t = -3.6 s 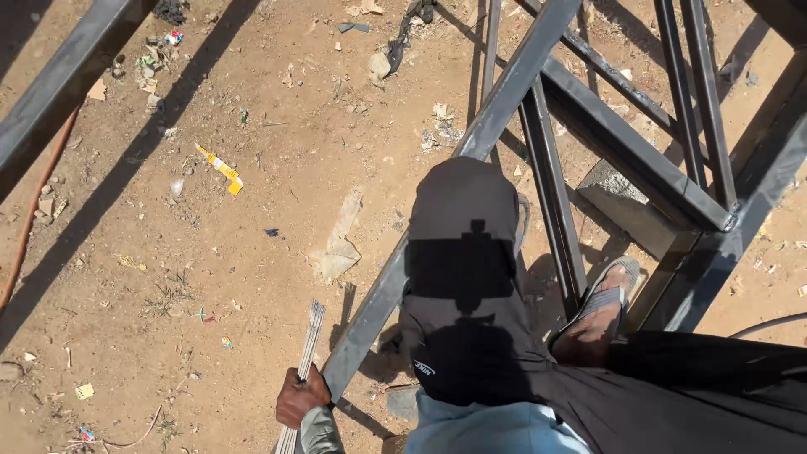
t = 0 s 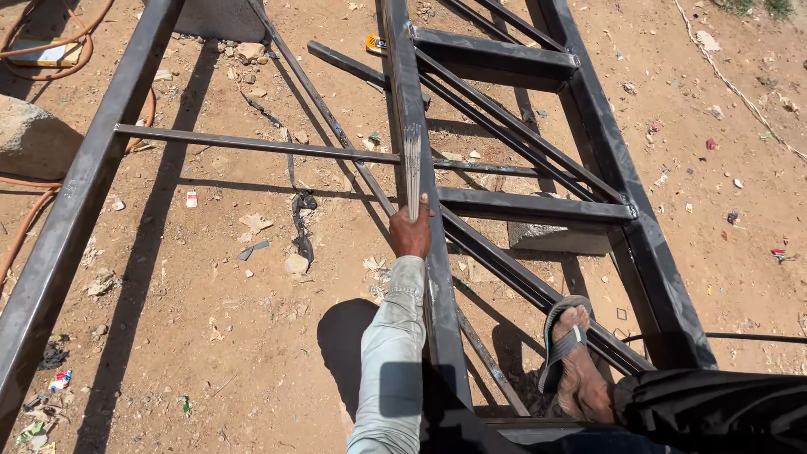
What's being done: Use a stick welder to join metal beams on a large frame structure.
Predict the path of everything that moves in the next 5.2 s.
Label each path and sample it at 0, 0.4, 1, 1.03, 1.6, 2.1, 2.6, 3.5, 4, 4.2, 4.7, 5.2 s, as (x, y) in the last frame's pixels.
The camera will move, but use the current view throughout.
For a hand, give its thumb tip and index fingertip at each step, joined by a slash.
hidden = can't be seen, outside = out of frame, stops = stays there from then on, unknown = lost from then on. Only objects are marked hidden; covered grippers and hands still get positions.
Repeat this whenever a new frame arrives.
bundle of welding rods: (414, 202) (412, 215) (439, 202) (439, 204) (452, 219) (324, 295) outside (486, 289) (506, 300) stops
red and black electrode holder: hidden hidden (625, 244) (623, 246) (629, 240) (608, 284) (592, 283) (570, 267) (557, 253) (544, 260) stops
left hand: (427, 196)/(431, 220) (423, 199)/(429, 223) (446, 190)/(453, 214) (447, 191)/(454, 215) (468, 205)/(473, 219) (370, 300)/(367, 295) outside (518, 303)/(504, 293) (517, 317)/(504, 300) (523, 319)/(510, 296) (525, 319)/(509, 297) (520, 321)/(505, 305)

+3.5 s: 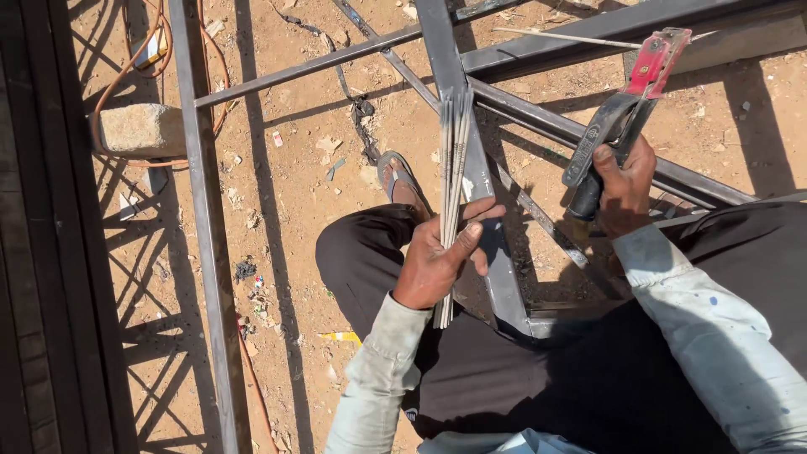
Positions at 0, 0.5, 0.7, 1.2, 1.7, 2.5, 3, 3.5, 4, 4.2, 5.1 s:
bundle of welding rods: (450, 211) (526, 188) (533, 192) stops
red and black electrode holder: (622, 124) (594, 112) (588, 119) (585, 121) (586, 125) (589, 130) (586, 131) (586, 132) (585, 132) (585, 132) (596, 128)
left hand: (477, 225)/(488, 201) (532, 210)/(531, 185) (537, 212)/(534, 181) (538, 213)/(534, 183) (537, 214)/(534, 190) (538, 215)/(537, 196) (540, 215)/(536, 192) (540, 215)/(536, 193) (540, 216)/(536, 192) (540, 217)/(537, 194) (541, 217)/(541, 202)
right hand: (613, 144)/(601, 144) (547, 147)/(573, 111) (549, 145)/(570, 120) (549, 148)/(566, 123) (548, 154)/(573, 128) (548, 159)/(575, 132) (550, 157)/(572, 132) (550, 157)/(572, 133) (548, 157)/(571, 133) (549, 157)/(572, 133) (555, 152)/(578, 133)

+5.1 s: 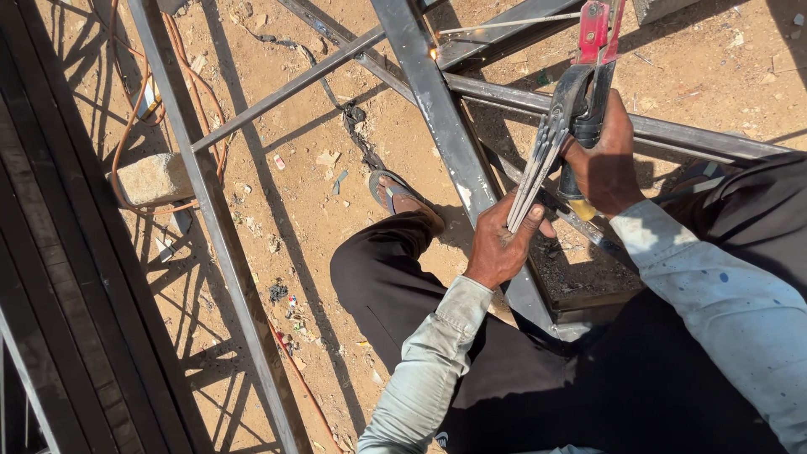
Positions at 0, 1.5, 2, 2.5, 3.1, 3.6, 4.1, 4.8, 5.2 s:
bundle of welding rods: (531, 185) (519, 187) (520, 185) (522, 186) (517, 187) (517, 186) (517, 185) (517, 184) (508, 186)
red and black electrode holder: (588, 96) (574, 99) (576, 96) (583, 95) (573, 97) (573, 97) (573, 96) (568, 91) (563, 95)
left hand: (543, 208)/(544, 188) (537, 206)/(544, 187) (538, 204)/(543, 192) (538, 204)/(544, 186) (536, 205)/(539, 177) (537, 205)/(542, 185) (537, 205)/(539, 174) (537, 204)/(540, 179) (533, 203)/(532, 176)
right hand: (546, 135)/(569, 104) (539, 136)/(560, 100) (541, 136)/(565, 98) (544, 135)/(566, 96) (539, 136)/(561, 99) (538, 136)/(559, 96) (538, 138)/(557, 99) (534, 140)/(565, 91) (529, 142)/(558, 90)

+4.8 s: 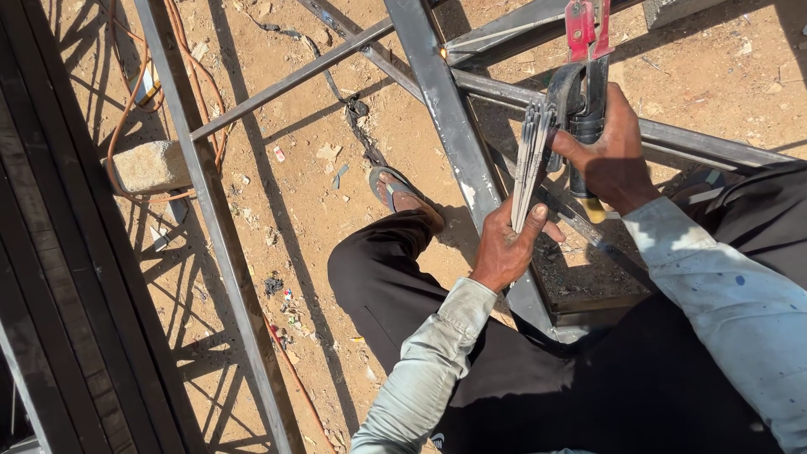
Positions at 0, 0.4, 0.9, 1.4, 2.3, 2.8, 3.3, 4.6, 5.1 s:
bundle of welding rods: (527, 183) (518, 185) (516, 184) (516, 185) (513, 184) (513, 192) (495, 209) (488, 209) (485, 209)
left hand: (547, 204)/(550, 180) (543, 203)/(543, 176) (541, 203)/(542, 179) (540, 204)/(542, 180) (539, 204)/(541, 178) (539, 207)/(539, 171) (516, 196)/(519, 164) (502, 188)/(518, 166) (494, 187)/(515, 163)
right hand: (547, 140)/(582, 92) (542, 141)/(574, 91) (541, 142)/(566, 100) (540, 143)/(562, 101) (539, 143)/(563, 100) (545, 132)/(574, 99) (538, 141)/(563, 98) (537, 144)/(562, 102) (539, 140)/(571, 100)

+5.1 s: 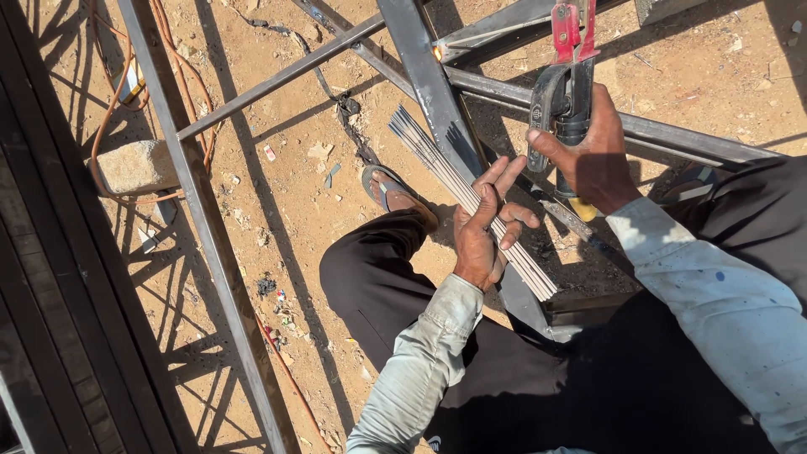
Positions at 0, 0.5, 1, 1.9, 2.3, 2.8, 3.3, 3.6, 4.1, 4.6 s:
red and black electrode holder: (569, 95) (562, 99) (561, 101) (558, 103) (557, 103) (562, 102) (554, 103) stops
left hand: (483, 183)/(505, 159) (479, 181)/(502, 164) (479, 182)/(503, 165) (480, 183)/(503, 168) (478, 183)/(502, 168) (477, 183)/(502, 169) (473, 180)/(497, 169) stops
right hand: (528, 135)/(559, 94) (525, 143)/(550, 100) (524, 145)/(551, 102) (522, 146)/(547, 104) (521, 146)/(545, 104) (524, 142)/(552, 102) (519, 147)/(546, 106) (517, 148)/(547, 105) (513, 152)/(541, 107) (513, 152)/(541, 105)

